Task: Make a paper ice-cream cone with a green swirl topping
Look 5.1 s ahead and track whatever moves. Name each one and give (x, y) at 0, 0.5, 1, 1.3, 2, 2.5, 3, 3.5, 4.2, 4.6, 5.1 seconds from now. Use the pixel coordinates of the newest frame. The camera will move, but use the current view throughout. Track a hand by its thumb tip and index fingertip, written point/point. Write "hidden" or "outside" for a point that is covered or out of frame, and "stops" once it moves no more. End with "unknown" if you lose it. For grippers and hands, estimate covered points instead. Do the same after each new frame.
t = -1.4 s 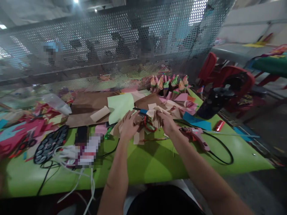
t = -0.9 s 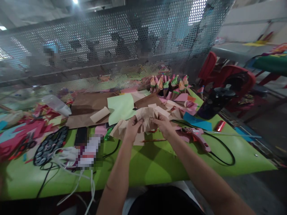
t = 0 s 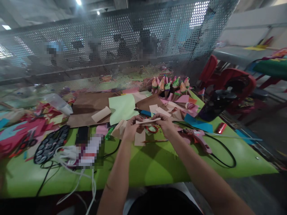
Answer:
tan crepe paper piece: (148, 121) (147, 117) (154, 115) (161, 113) (149, 126) (150, 123) (148, 122) hidden hidden hidden hidden
brown paper cone: hidden hidden hidden (139, 119) (142, 121) (145, 122) (144, 122) (143, 121) stops
left hand: (142, 123)/(140, 122) (144, 121)/(140, 117) (134, 129)/(141, 120) (140, 122)/(140, 115) (148, 126)/(147, 117) (150, 126)/(148, 122) (149, 126)/(148, 121) (148, 125)/(147, 118) (145, 126)/(145, 120) (145, 125)/(144, 120) (143, 128)/(145, 121)
right hand: (153, 122)/(153, 120) (149, 121)/(150, 117) (152, 118)/(154, 117) (155, 116)/(156, 115) (149, 128)/(142, 124) (148, 122)/(145, 124) (149, 121)/(146, 122) (145, 124)/(142, 122) (144, 126)/(141, 125) stops

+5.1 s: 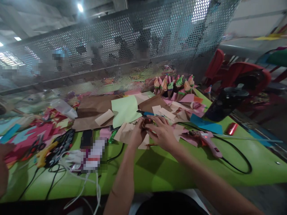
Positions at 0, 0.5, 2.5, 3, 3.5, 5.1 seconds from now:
tan crepe paper piece: (125, 133) (125, 133) (125, 133) (125, 133) (142, 128) (148, 127)
brown paper cone: (144, 124) hidden (144, 124) (138, 122) (133, 121) hidden
right hand: (149, 129)/(143, 128) (148, 128)/(144, 125) (148, 129)/(144, 126) (147, 131)/(144, 127) (146, 131)/(143, 125) (152, 127)/(148, 118)

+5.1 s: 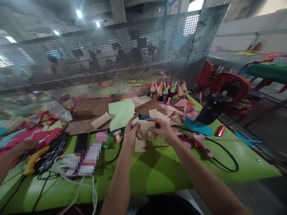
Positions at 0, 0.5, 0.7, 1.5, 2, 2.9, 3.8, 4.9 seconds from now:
tan crepe paper piece: (145, 130) (147, 125) (148, 124) (148, 130) (145, 127) (153, 120) (148, 124) (146, 128)
brown paper cone: hidden hidden hidden hidden hidden (126, 128) (142, 127) hidden
right hand: (150, 130)/(146, 121) (152, 127)/(150, 124) (151, 125)/(151, 123) (151, 126)/(151, 128) (151, 124)/(153, 124) (152, 123)/(155, 120) (157, 125)/(153, 125) (154, 126)/(150, 126)

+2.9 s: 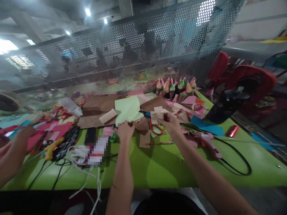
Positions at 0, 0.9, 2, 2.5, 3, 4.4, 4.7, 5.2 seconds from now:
tan crepe paper piece: (157, 116) (152, 120) (150, 124) (151, 122) (152, 121) (149, 124) (149, 126) (147, 124)
brown paper cone: (130, 124) (146, 123) hidden (140, 123) (140, 122) (147, 126) (148, 128) (146, 126)
left hand: (134, 124)/(130, 125) (151, 126)/(148, 120) unknown
right hand: (157, 120)/(159, 117) (161, 122)/(157, 122) (158, 122)/(154, 123) (155, 123)/(154, 122) (153, 124)/(151, 120) (153, 124)/(151, 125) (154, 125)/(152, 126) (154, 126)/(148, 127)

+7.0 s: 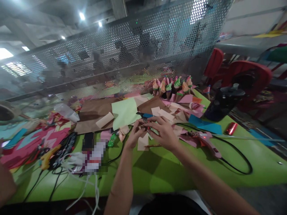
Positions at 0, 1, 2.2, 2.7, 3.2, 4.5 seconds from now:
brown paper cone: (142, 128) (141, 129) (151, 132) (150, 133) (151, 133) (152, 132)
left hand: (146, 129)/(144, 126) (150, 131)/(146, 125) (153, 141)/(154, 129) (156, 141)/(155, 129) (157, 144)/(157, 130) (156, 139)/(156, 131)
right hand: (148, 129)/(142, 127) (151, 134)/(140, 127) (152, 135)/(150, 132) (149, 136)/(147, 133) (151, 138)/(149, 134) (153, 136)/(152, 131)

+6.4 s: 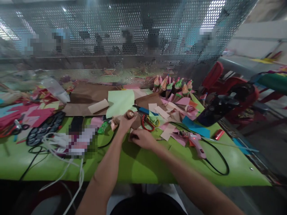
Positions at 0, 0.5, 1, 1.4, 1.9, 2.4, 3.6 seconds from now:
brown paper cone: (130, 115) (130, 115) (135, 118) (140, 122) (142, 124) (142, 125) (139, 120)
right hand: (132, 140)/(130, 140) (132, 141)/(130, 141) (144, 120)/(144, 119) (143, 123)/(142, 118) (143, 125)/(141, 120) (143, 128)/(142, 122) (144, 119)/(146, 118)

